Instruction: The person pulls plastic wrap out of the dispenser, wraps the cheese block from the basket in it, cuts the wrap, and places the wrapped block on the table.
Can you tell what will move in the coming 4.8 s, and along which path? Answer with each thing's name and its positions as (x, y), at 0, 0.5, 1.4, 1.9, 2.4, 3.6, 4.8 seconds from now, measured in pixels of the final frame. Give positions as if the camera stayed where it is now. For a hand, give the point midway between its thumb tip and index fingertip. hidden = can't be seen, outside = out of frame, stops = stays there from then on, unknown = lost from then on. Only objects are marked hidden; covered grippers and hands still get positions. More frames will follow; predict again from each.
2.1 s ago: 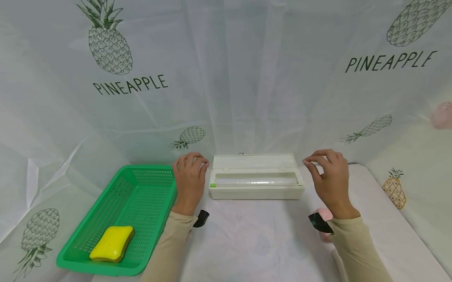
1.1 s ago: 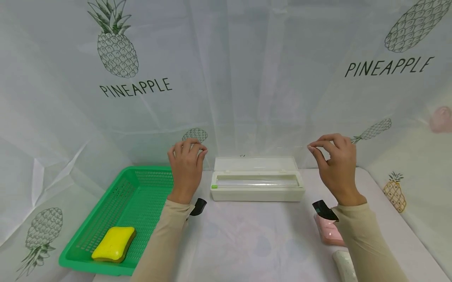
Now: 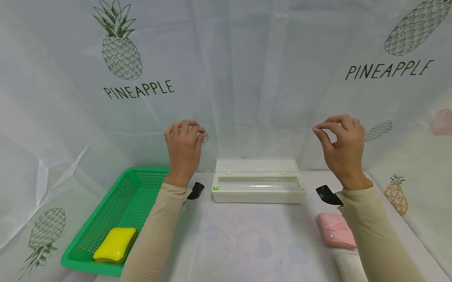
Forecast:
clear plastic wrap sheet: (258, 154) (258, 150) (259, 158) (261, 221) (263, 243) hidden (261, 241)
left hand: (205, 132) (202, 126) (198, 147) (208, 255) outside (178, 244) (130, 234)
right hand: (321, 128) (322, 118) (329, 137) (325, 257) outside unknown

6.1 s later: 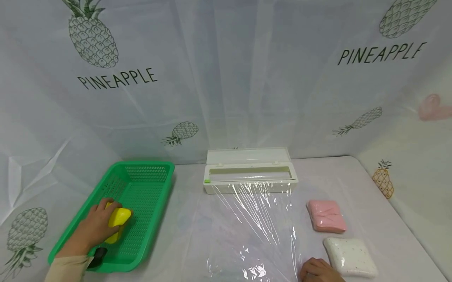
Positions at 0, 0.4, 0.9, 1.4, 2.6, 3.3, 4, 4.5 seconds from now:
yellow cheese block: (115, 223) (136, 209) (181, 213) (224, 230) (251, 243) stops
left hand: (118, 221) (138, 213) (183, 220) (226, 238) (260, 255) (252, 254) (219, 278) (219, 254)
right hand: outside outside outside outside outside outside outside (300, 256)

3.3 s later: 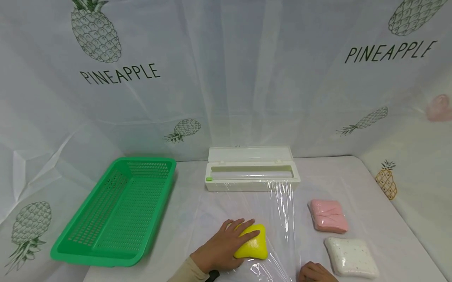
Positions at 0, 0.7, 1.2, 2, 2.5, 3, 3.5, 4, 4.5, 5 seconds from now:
yellow cheese block: (251, 241) (250, 239) (250, 239) (249, 238) (248, 236) (249, 231) (246, 219) (247, 210) (246, 204) (246, 202)
clear plastic wrap sheet: (256, 231) (256, 228) (256, 222) (254, 221) (253, 219) (254, 216) (254, 210) (253, 206) (252, 203) (252, 201)
left hand: (252, 252) (219, 276) (220, 252) (242, 255) (245, 256) (246, 244) (244, 223) (247, 214) (246, 210) (246, 206)
right hand: outside outside (301, 256) (271, 252) (257, 252) (259, 238) (253, 230) (253, 217) (252, 211) (252, 207)

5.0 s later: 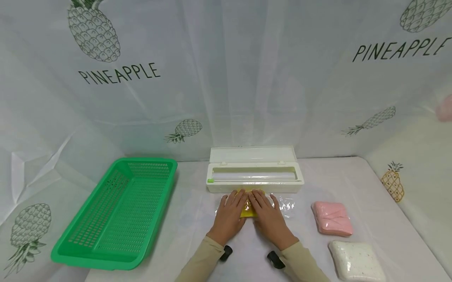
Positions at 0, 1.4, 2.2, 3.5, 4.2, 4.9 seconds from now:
small green cutter slider: (210, 180) (210, 180) (210, 180) (215, 179) (219, 180) (255, 180)
left hand: (248, 208) (217, 181) stops
right hand: (255, 209) (248, 212) (217, 189) (216, 181) (221, 181) (257, 182)

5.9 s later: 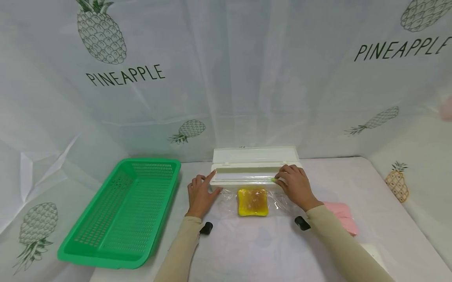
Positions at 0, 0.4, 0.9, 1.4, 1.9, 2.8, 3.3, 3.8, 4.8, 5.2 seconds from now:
small green cutter slider: (273, 179) (280, 179) (283, 180) (290, 180) (296, 181) (301, 180) stops
left hand: (219, 181) (219, 181) (218, 182) (218, 182) (218, 182) (219, 182) (219, 182) (227, 193) (226, 197) (221, 201)
right hand: (278, 183) (284, 183) (288, 184) (296, 184) (300, 184) (309, 184) (298, 182) (282, 186) (284, 193) (289, 202)

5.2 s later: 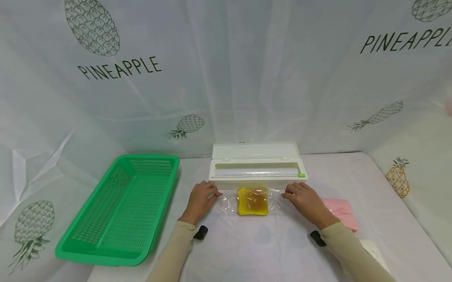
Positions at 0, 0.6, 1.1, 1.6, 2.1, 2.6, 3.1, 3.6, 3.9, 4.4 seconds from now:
yellow cheese block: (253, 201) (253, 201) (253, 197) (253, 198) (253, 209) (255, 213) stops
clear plastic wrap sheet: (252, 201) (254, 199) (253, 198) (254, 198) (254, 210) (257, 221) (257, 221) (256, 218) (256, 216) (255, 214)
left hand: (221, 198) (222, 202) (243, 201) (249, 204) (249, 212) (248, 214) (248, 219) (253, 228) (257, 239) (254, 225)
right hand: (289, 199) (292, 201) (269, 199) (260, 201) (260, 219) (264, 225) (271, 224) (267, 239) (267, 238) (264, 228)

